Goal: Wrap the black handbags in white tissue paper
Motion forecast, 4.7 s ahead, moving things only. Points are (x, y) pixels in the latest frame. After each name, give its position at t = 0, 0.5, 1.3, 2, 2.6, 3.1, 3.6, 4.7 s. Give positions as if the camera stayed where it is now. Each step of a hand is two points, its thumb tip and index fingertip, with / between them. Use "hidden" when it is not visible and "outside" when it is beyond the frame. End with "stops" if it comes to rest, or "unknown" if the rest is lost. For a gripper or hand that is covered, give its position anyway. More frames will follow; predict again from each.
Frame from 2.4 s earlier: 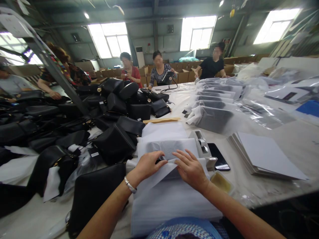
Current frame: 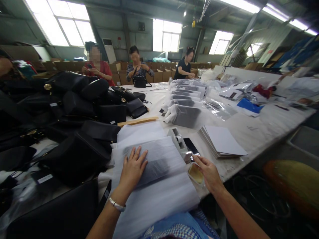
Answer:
piece of clear tape: (190, 157) (195, 155) (149, 146) hidden hidden hidden hidden hidden
piece of clear tape: hidden hidden hidden hidden (188, 154) (194, 156) (156, 144) (138, 142)
left hand: (145, 160)/(147, 151) (145, 160)/(147, 151) (143, 161)/(147, 151) (144, 160)/(147, 151) (144, 160)/(147, 151) (144, 160)/(147, 151) (135, 156)/(137, 145) (118, 155)/(120, 145)
right hand: (194, 157)/(192, 157) (202, 156)/(198, 155) (153, 144)/(153, 140) (185, 144)/(185, 147) (194, 153)/(190, 154) (198, 157)/(195, 158) (169, 147)/(163, 147) (149, 136)/(147, 133)

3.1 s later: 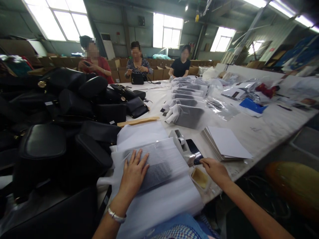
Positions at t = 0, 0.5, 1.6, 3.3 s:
black handbag: (151, 167) (151, 167) (146, 169) (147, 137)
white tissue paper sheet: (152, 166) (152, 166) (148, 167) (147, 136)
piece of clear tape: (197, 160) (158, 148) (139, 144) hidden
left hand: (146, 164)/(148, 154) (136, 160)/(138, 148) (118, 159)/(120, 148) unknown
right hand: (202, 161)/(199, 162) (173, 152)/(166, 151) (151, 139)/(148, 135) (160, 141)/(156, 131)

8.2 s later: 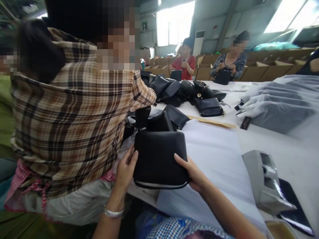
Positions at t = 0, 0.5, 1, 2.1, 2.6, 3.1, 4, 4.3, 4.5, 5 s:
black handbag: (160, 159) (218, 171) (210, 169) (207, 171) stops
white tissue paper sheet: (209, 173) (209, 173) (209, 173) (209, 173) (209, 173) (206, 155) (216, 168) (214, 171) (212, 171) (207, 178)
left hand: (136, 151)/(135, 145) (180, 186)/(182, 174) (173, 167)/(178, 159) unknown
right hand: (176, 155)/(172, 150) (236, 171)/(224, 168) (228, 169)/(239, 164) (282, 227)/(288, 220) (223, 136)/(222, 133) (219, 133)/(216, 134) (234, 170)/(224, 157) (234, 180)/(221, 172) (232, 184)/(219, 174) outside/(228, 224)

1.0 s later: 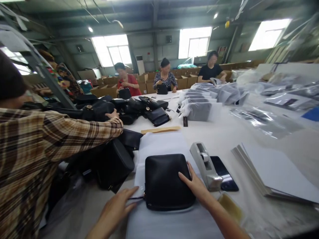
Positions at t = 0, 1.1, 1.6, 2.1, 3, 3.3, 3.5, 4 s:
white tissue paper sheet: (167, 186) (167, 186) (167, 186) (164, 166) (168, 181) (170, 183) (168, 184) (170, 191)
right hand: (180, 173)/(188, 161) (222, 202)/(223, 193) (171, 142)/(169, 139) (169, 139)/(168, 140) (181, 174)/(171, 166) (185, 183)/(175, 181) (186, 186)/(175, 183) outside/(194, 235)

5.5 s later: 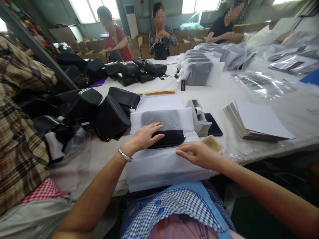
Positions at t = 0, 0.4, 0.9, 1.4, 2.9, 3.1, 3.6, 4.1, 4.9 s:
white tissue paper sheet: (163, 139) (164, 129) stops
piece of clear tape: hidden hidden hidden hidden (207, 121) (206, 129) (209, 125) (170, 116) (173, 112)
left hand: (163, 135)/(163, 127) (160, 132)/(161, 125) (157, 121)/(157, 122) (157, 119)/(156, 119) (164, 127)/(167, 119) stops
right hand: (178, 152)/(177, 156) (171, 122)/(178, 129) (172, 120)/(169, 115) (172, 115)/(170, 109) (211, 120)/(209, 120) (210, 128)/(207, 130) (219, 126)/(211, 125) (173, 115)/(178, 114) (180, 111)/(179, 112)

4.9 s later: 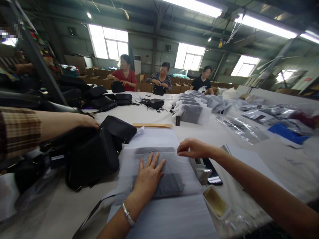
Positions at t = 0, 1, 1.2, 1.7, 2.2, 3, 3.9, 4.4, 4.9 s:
piece of clear tape: (172, 155) (165, 157) (167, 154) (166, 154) (165, 156) hidden hidden hidden hidden
piece of clear tape: hidden hidden hidden hidden hidden hidden (203, 159) (208, 181) (213, 172)
left hand: (160, 171)/(165, 160) (161, 171)/(165, 161) (161, 171)/(165, 161) (160, 171)/(165, 161) (161, 171)/(165, 161) (160, 172)/(165, 161) (161, 172)/(164, 161) (161, 171)/(164, 161) (156, 166)/(160, 153)
right hand: (180, 155)/(178, 155) (167, 157)/(172, 150) (170, 154)/(174, 148) (171, 156)/(171, 157) (168, 156)/(169, 154) (202, 155)/(202, 154) (207, 162)/(206, 163) (212, 183)/(210, 185) (226, 176)/(214, 173)

